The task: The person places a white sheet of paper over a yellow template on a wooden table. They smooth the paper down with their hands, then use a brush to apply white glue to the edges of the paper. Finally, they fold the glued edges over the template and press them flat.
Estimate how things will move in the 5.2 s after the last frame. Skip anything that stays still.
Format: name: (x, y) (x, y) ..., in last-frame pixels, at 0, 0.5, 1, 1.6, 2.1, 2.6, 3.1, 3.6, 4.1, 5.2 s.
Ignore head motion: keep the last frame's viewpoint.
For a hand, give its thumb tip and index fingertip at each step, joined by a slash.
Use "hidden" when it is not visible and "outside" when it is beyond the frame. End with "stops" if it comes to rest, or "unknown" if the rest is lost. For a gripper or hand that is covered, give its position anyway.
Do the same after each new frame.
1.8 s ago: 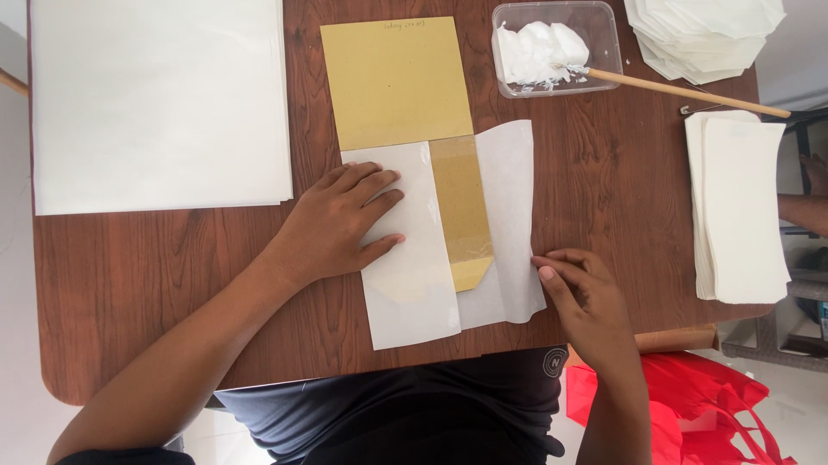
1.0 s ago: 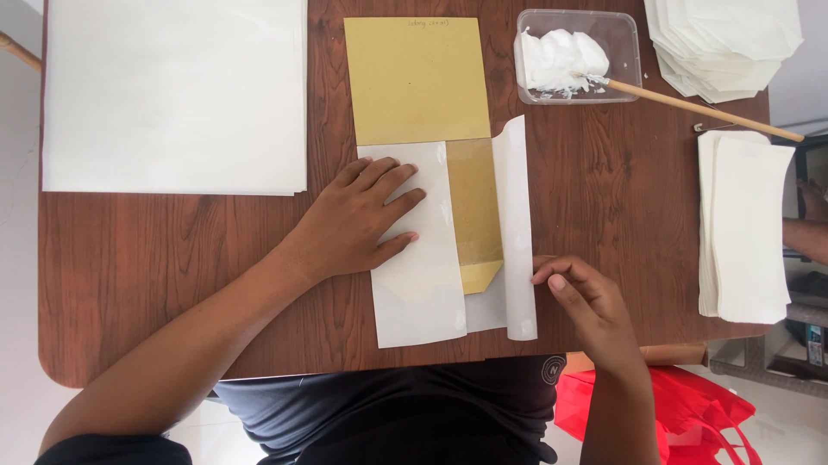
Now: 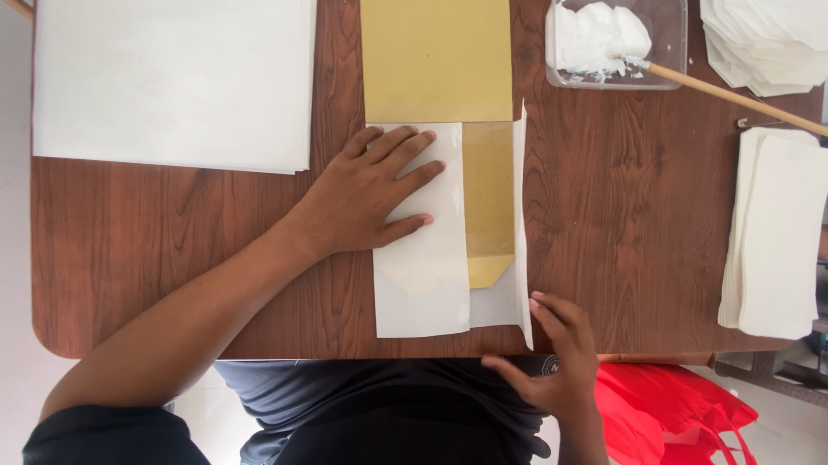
left hand: (430, 216)/(435, 167) (434, 216)/(441, 165) (436, 215)/(438, 156) (435, 216)/(445, 154) (435, 216)/(452, 162) (437, 216)/(454, 169) (437, 214)/(454, 169) (439, 211)/(452, 169) (450, 220)/(452, 168) (447, 247)/(461, 165)
right hand: (488, 351)/(533, 304) (528, 318)/(515, 278) (517, 312)/(494, 283) (510, 316)/(485, 287) (509, 315)/(482, 289) (502, 326)/(476, 297) (492, 373)/(480, 317) (453, 373)/(450, 296) (449, 400)/(451, 314) (485, 310)/(471, 263)

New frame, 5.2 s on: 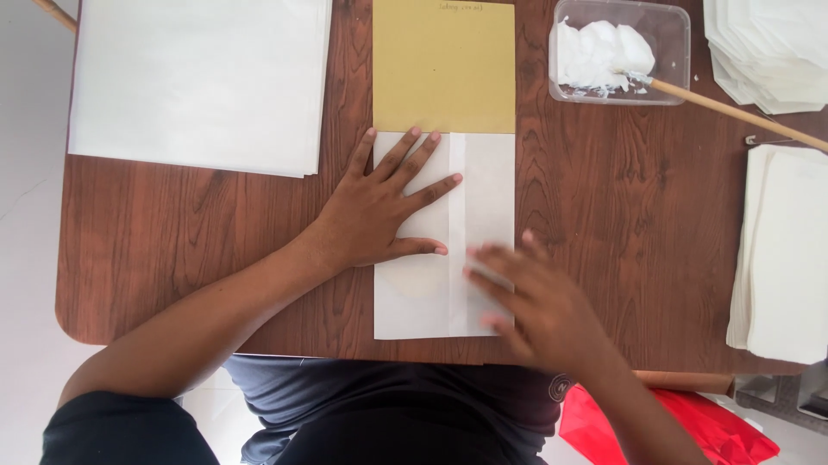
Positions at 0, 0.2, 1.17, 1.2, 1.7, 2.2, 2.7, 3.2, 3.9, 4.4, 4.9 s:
left hand: (446, 254)/(462, 174) (444, 253)/(462, 171) (457, 245)/(459, 170) (457, 241)/(458, 168) (453, 206)/(444, 134) (453, 202)/(442, 126) (449, 199)/(454, 140) (449, 200)/(440, 160) (441, 189)/(444, 138) (444, 158)/(445, 134) (450, 137)/(446, 136)
right hand: (480, 316)/(467, 269) (481, 211)/(466, 175) (484, 179)/(468, 146) (481, 181)/(467, 147) (461, 186)/(459, 139) (464, 185)/(461, 137) (466, 182)/(461, 130) (472, 185)/(467, 152) (478, 180)/(473, 150) (473, 188)/(464, 159) (476, 192)/(468, 163)

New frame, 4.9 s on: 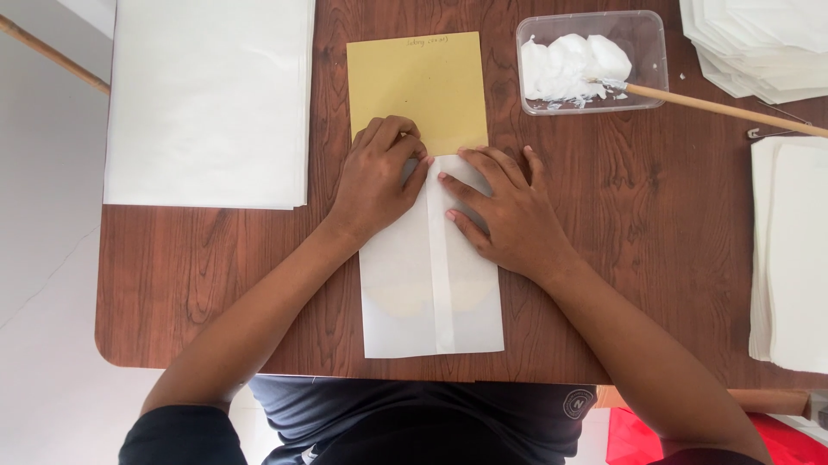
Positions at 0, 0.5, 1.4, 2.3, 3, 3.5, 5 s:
left hand: (425, 160)/(420, 160) (422, 170)/(425, 159) (428, 214)/(418, 159) (429, 214)/(417, 158) (394, 186)/(418, 160) (414, 202)/(425, 152) (410, 202)/(422, 156)
right hand: (451, 211)/(442, 184) (450, 210)/(444, 169) (447, 207)/(424, 167) (439, 204)/(427, 164) (435, 227)/(425, 191) (435, 305)/(417, 224) (425, 338)/(409, 242)

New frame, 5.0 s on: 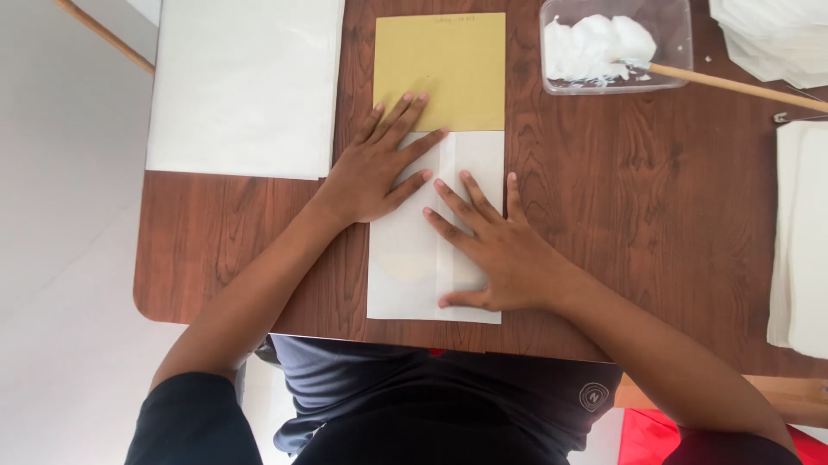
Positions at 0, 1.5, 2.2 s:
white paper sheet: (437, 225) (432, 221) (422, 233)
left hand: (428, 172)/(442, 128) (422, 320)/(432, 263) (406, 330)/(400, 285)
right hand: (438, 303)/(425, 210) (475, 289)/(452, 248) (436, 331)/(442, 275)

